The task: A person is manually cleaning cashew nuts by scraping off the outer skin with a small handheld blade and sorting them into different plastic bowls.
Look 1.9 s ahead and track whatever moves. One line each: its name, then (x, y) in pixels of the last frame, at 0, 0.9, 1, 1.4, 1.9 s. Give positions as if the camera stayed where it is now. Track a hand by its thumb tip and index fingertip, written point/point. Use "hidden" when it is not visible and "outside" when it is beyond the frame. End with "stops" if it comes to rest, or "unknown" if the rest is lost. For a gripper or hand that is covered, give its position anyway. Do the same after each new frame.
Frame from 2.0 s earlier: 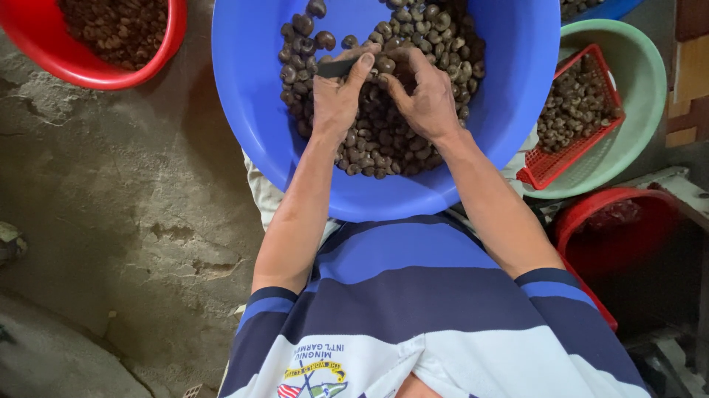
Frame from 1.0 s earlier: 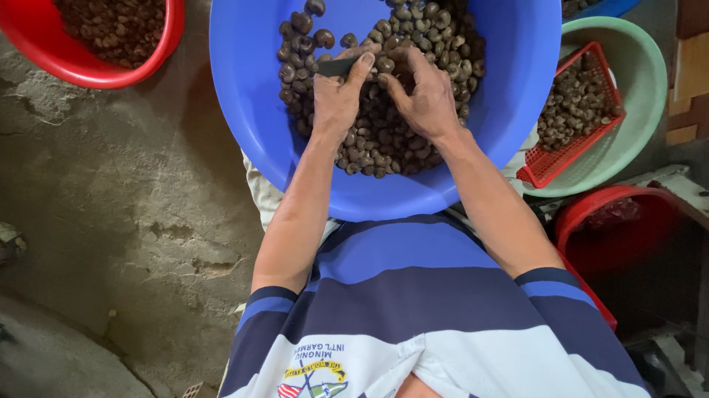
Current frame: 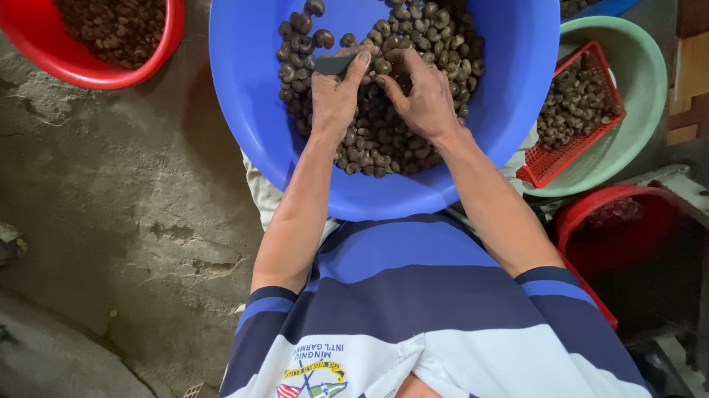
right hand: (381, 77)/(388, 59) (380, 78)/(387, 57) (380, 78)/(388, 59) (382, 76)/(389, 58) (376, 73)/(397, 75)

